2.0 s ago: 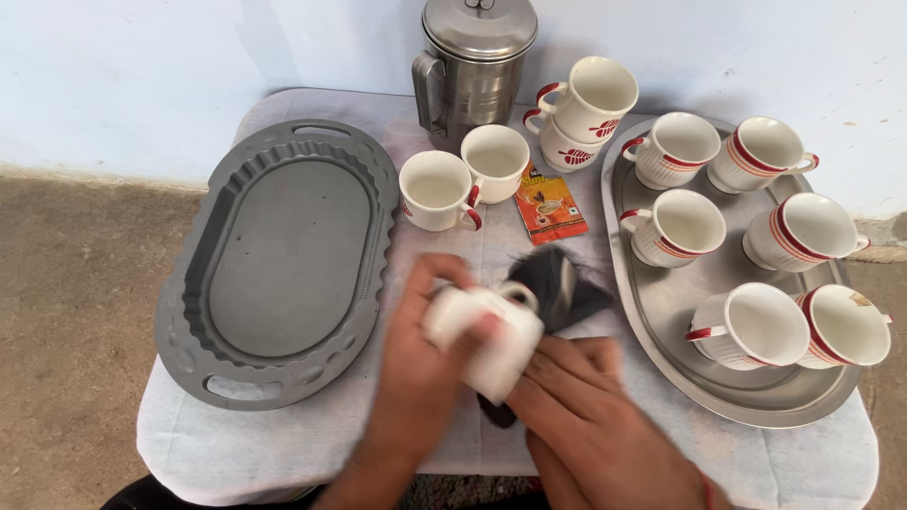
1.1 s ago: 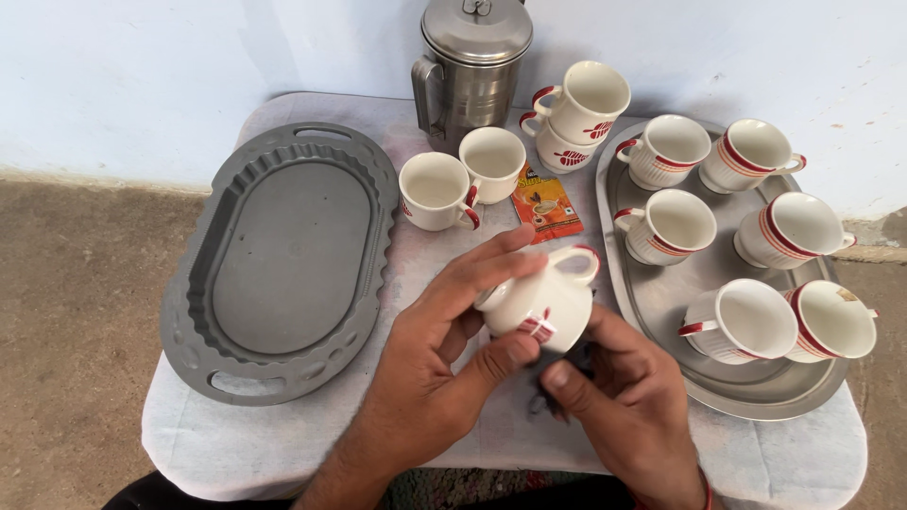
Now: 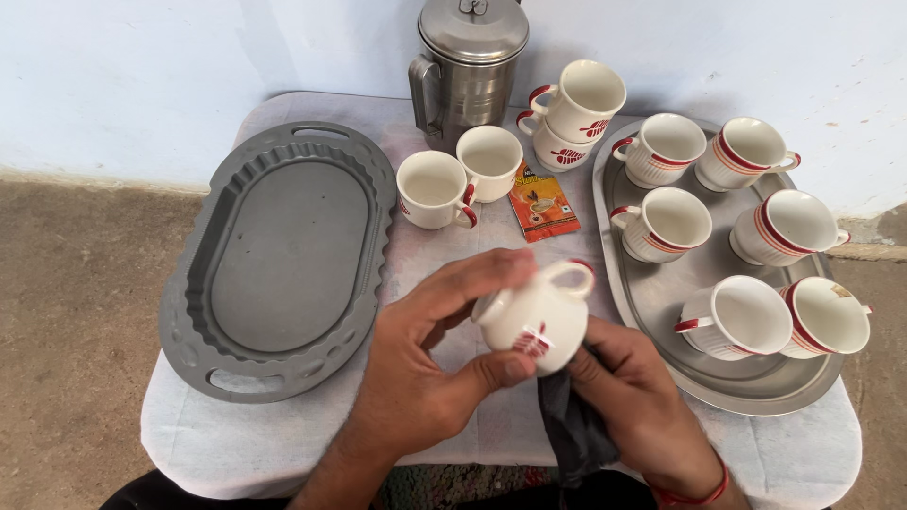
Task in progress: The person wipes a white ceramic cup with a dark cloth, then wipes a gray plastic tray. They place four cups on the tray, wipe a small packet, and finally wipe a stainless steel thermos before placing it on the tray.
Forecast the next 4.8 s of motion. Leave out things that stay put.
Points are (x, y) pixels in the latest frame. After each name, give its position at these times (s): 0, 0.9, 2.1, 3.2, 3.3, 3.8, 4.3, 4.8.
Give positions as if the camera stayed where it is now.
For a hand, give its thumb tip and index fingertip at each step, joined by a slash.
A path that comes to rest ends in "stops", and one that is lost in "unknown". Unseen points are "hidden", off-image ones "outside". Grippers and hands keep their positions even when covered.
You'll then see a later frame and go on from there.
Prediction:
dark cloth: (572, 418) (535, 382) (533, 380) (585, 365) (571, 368) (572, 386) (547, 383) (581, 367)
left hand: (528, 372)/(516, 270) (526, 359)/(511, 249) (510, 350)/(513, 261) (516, 358)/(519, 266) (515, 352)/(518, 262) (527, 354)/(526, 263) (516, 332)/(502, 260) (519, 336)/(516, 276)
right hand: (554, 348)/(523, 334) (521, 376)/(525, 334) (544, 373)/(521, 324) (605, 322)/(562, 298) (621, 324)/(554, 304) (555, 349)/(545, 309) (544, 364)/(533, 322) (577, 374)/(538, 342)

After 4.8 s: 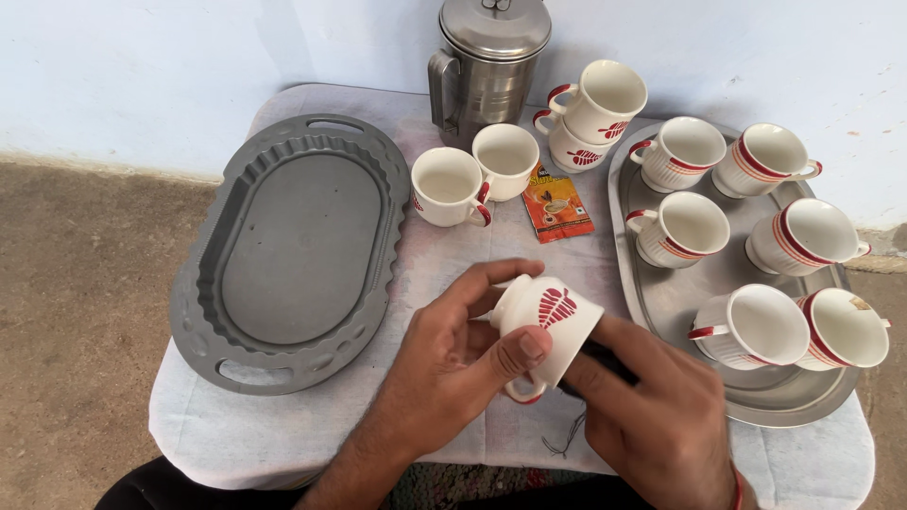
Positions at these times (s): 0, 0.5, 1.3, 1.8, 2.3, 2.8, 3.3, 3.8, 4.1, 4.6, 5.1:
white ceramic cup with red leaf pattern: (547, 327) (562, 326) (502, 281) (509, 291) (504, 286) (537, 281) (548, 293) (538, 302) (521, 297) (525, 290) (530, 271)
dark cloth: (597, 368) (600, 391) (601, 305) (563, 335) (569, 321) (590, 312) (589, 340) (582, 315) (568, 307) (573, 305) (550, 319)
left hand: (536, 335)/(533, 275) (551, 351)/(543, 263) (531, 332)/(478, 215) (546, 357)/(518, 274) (536, 354)/(518, 275) (531, 325)/(529, 259) (544, 339)/(542, 303) (537, 336)/(542, 303) (528, 327)/(530, 303) (519, 317)/(532, 291) (510, 310)/(525, 289)
right hand: (592, 375)/(555, 342) (574, 358)/(569, 313) (626, 357)/(648, 290) (549, 404)/(583, 325) (564, 394)/(596, 344) (587, 348)/(613, 293) (612, 315)/(608, 313) (586, 336)/(590, 290) (560, 355)/(575, 295) (576, 342)/(597, 297) (534, 380)/(551, 336)

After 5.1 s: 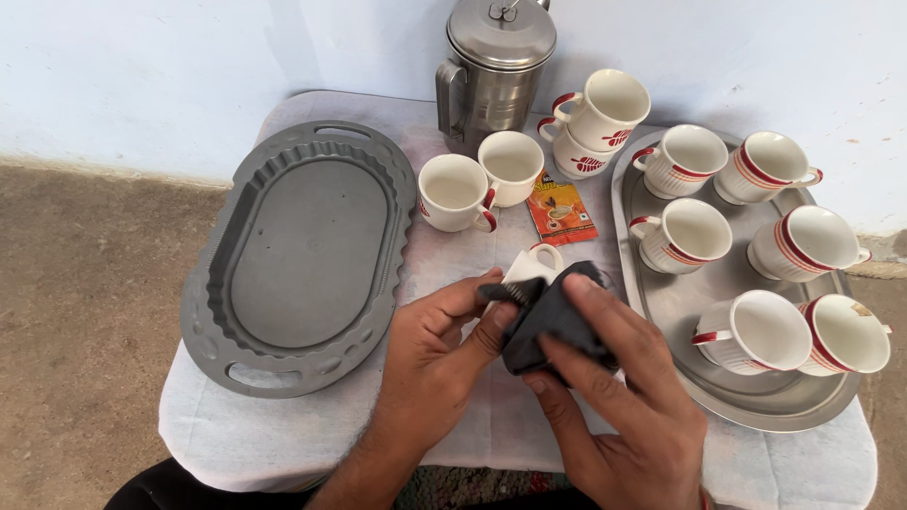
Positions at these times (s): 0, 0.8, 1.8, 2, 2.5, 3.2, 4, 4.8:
white ceramic cup with red leaf pattern: (533, 275) (545, 266) (552, 261) (537, 268) (501, 285) (518, 271) (548, 296) (601, 342)
dark cloth: (553, 322) (552, 323) (535, 314) (550, 301) (562, 310) (534, 328) (580, 342) (651, 317)
left hand: (513, 313)/(528, 293) (520, 338)/(551, 288) (469, 346)/(544, 280) (481, 351)/(541, 280) (422, 299)/(517, 260) (504, 322)/(522, 274) (513, 362)/(550, 304) (550, 394)/(598, 360)
right hand: (537, 382)/(553, 339) (542, 393)/(540, 340) (515, 393)/(516, 332) (557, 352)/(571, 274) (566, 373)/(591, 294) (553, 371)/(573, 299) (579, 357)/(596, 312) (590, 389)/(603, 348)

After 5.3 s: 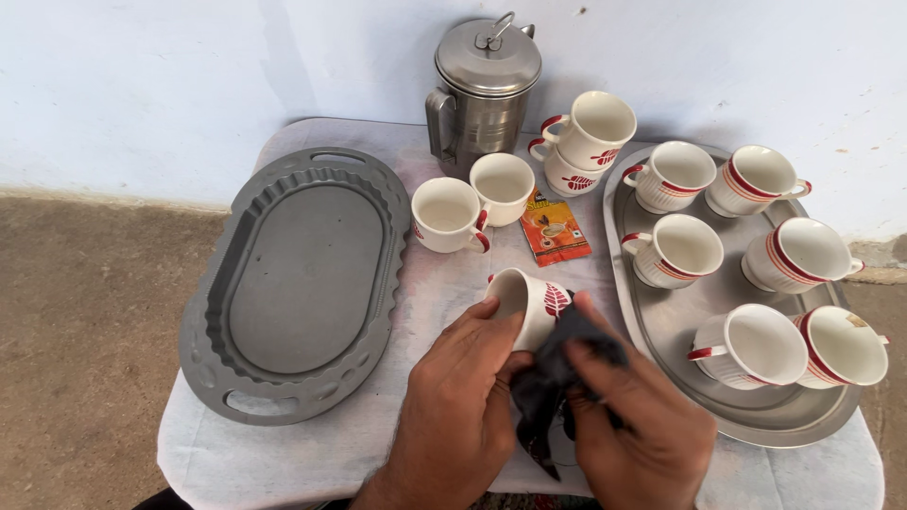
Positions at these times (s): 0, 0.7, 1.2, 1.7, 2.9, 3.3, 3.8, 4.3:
white ceramic cup with red leaf pattern: (529, 309) (547, 327) (553, 324) (557, 339) (599, 370) (545, 333) (525, 353) (509, 290)
dark cloth: (563, 375) (618, 362) (606, 378) (613, 366) (655, 351) (611, 352) (600, 373) (649, 328)
left hand: (500, 363)/(522, 315) (530, 379)/(554, 344) (534, 390)/(571, 349) (540, 405)/(581, 362) (561, 442)/(603, 407) (575, 393)/(567, 333) (553, 416)/(547, 378) (530, 340)/(493, 314)
right hand: (564, 371)/(575, 337) (594, 378)/(600, 319) (611, 355)/(596, 323) (644, 341)/(596, 341) (660, 344)/(599, 328) (619, 328)/(590, 315) (609, 383)/(607, 322) (647, 314)/(718, 249)

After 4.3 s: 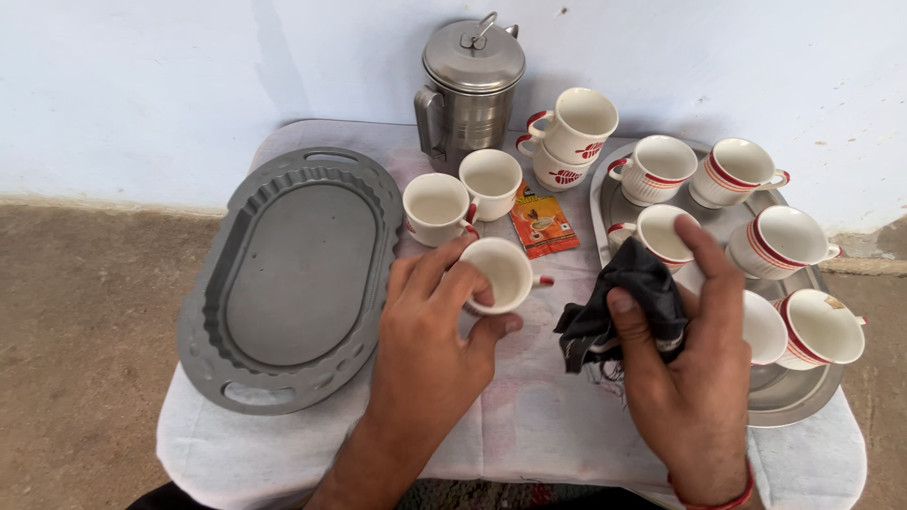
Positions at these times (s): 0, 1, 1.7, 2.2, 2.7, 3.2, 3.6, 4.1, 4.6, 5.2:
dark cloth: (624, 309) (544, 289) (307, 276) (275, 264) (186, 234) (142, 231) (243, 82) (283, 78) (220, 212) (371, 179)
gray plastic oval tray: (292, 279) (292, 279) (292, 277) (249, 236) (237, 209) (213, 203) (266, 199) (270, 194) (255, 179) (313, 219)
left hand: (514, 324)/(479, 299) (337, 260)/(318, 230) (212, 305)/(189, 269) (187, 272)/(188, 207) (79, 265)/(156, 219) (25, 275)/(116, 215) (82, 272)/(180, 206) (105, 282)/(201, 185) (67, 284)/(166, 207) (128, 276)/(227, 193)
right hand: (621, 295)/(685, 233) (544, 280)/(572, 249) (308, 289)/(310, 242) (261, 280)/(287, 222) (170, 282)/(166, 199) (142, 299)/(109, 230) (206, 178)/(179, 111) (209, 144)/(314, 4) (171, 357)/(141, 248) (258, 231)/(293, 117)

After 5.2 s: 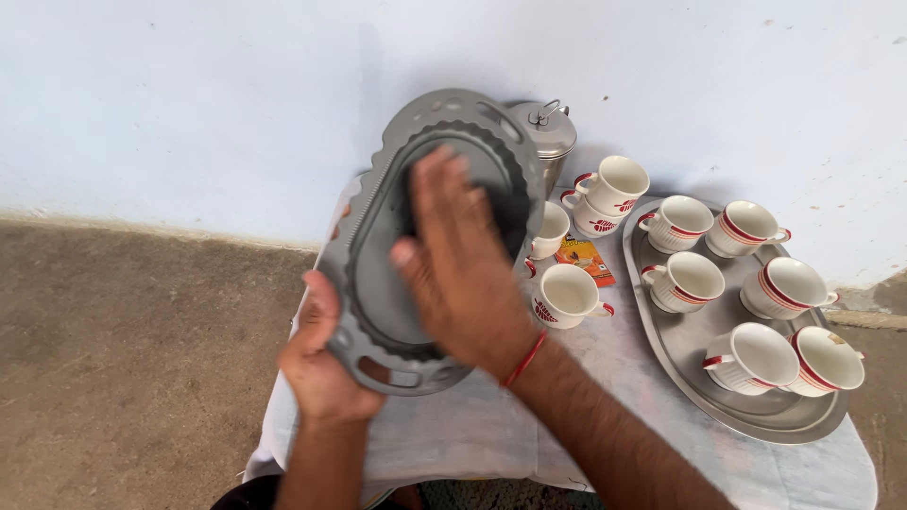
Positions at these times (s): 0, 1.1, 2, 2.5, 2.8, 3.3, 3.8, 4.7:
dark cloth: (482, 213) (461, 220) (462, 251) (442, 158) (464, 74) (369, 197) (335, 215) (442, 111)
gray plastic oval tray: (432, 241) (430, 230) (395, 197) (372, 118) (353, 196) (353, 208) (397, 194) (428, 233)
left hand: (303, 277)/(363, 219) (298, 277)/(349, 213) (249, 267)/(311, 228) (367, 268)/(352, 212) (350, 272)/(352, 279) (215, 290)/(265, 224) (259, 280)/(278, 228) (242, 283)/(331, 237)
right hand: (399, 248)/(426, 166) (459, 279)/(410, 242) (428, 332)/(412, 316) (415, 264)/(408, 249) (474, 144)/(426, 122) (328, 306)/(286, 225) (274, 326)/(246, 253) (367, 164)/(380, 135)

